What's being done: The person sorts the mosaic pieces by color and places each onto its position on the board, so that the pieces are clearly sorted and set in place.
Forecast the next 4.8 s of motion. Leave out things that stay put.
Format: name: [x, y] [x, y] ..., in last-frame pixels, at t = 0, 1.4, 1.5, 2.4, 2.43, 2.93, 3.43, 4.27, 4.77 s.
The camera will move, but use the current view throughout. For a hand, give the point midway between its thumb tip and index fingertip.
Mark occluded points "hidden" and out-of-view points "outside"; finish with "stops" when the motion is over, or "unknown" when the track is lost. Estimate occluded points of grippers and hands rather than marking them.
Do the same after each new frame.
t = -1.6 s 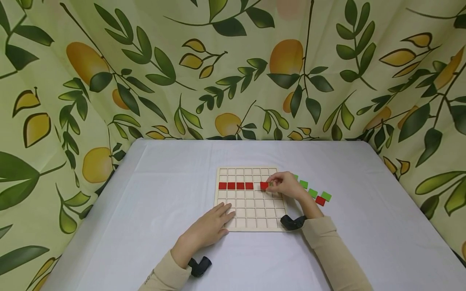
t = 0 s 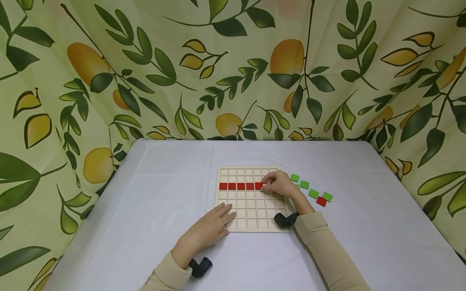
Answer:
right hand: [264, 188] [268, 190] [269, 190] [280, 197] [280, 197] [286, 199] [295, 201] [310, 203] [315, 204]

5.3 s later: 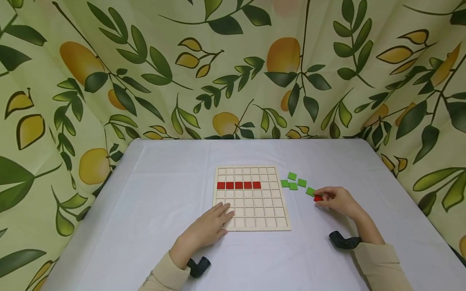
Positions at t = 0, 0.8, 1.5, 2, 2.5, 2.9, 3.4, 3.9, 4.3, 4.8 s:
red square mosaic tile: [318, 199] [317, 200] [317, 202] [317, 202] [315, 201] [311, 200] [307, 198] [303, 194] [299, 192] [293, 189]
right hand: [320, 202] [321, 204] [324, 206] [324, 206] [322, 205] [318, 205] [314, 202] [310, 197] [305, 195] [299, 192]

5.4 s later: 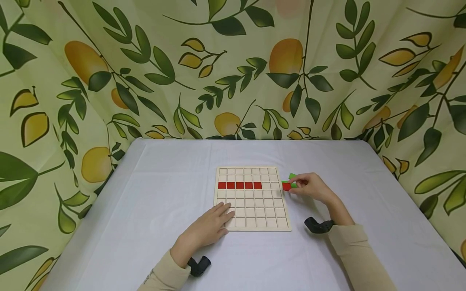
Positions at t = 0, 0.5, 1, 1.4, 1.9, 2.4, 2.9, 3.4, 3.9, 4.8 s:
red square mosaic tile: [287, 187] [283, 184] [278, 184] [274, 184] [270, 184] [268, 184] stops
right hand: [293, 190] [289, 188] [284, 187] [280, 186] [276, 186] stops

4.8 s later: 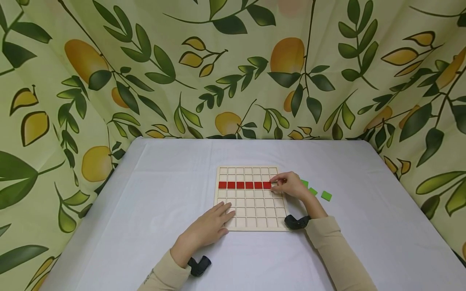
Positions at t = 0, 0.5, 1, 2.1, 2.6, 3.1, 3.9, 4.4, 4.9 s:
right hand: [274, 187] [279, 189] [285, 191] [291, 185] [292, 185] [292, 186] [293, 187] [293, 186] [291, 189]

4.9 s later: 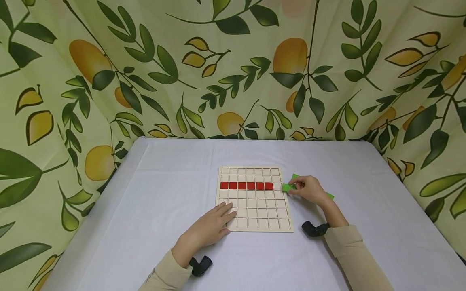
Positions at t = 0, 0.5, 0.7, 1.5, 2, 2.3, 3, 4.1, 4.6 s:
green square mosaic tile: [286, 188] [283, 190] [281, 191] [275, 192] [268, 192] [264, 191] [256, 191] [243, 191] [238, 191]
right hand: [293, 190] [289, 193] [288, 194] [280, 195] [274, 195] [270, 195] [260, 195] [247, 195] [241, 195]

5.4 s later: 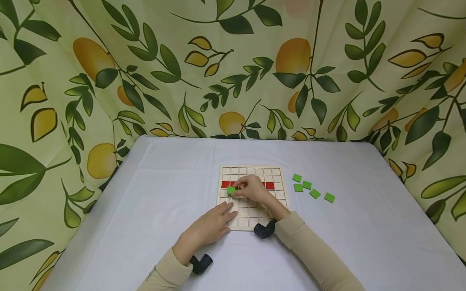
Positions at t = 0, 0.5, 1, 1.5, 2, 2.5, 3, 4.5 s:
right hand: [234, 194] [230, 194] [228, 195] [227, 195] [229, 195] [235, 198] [243, 200] [281, 198]

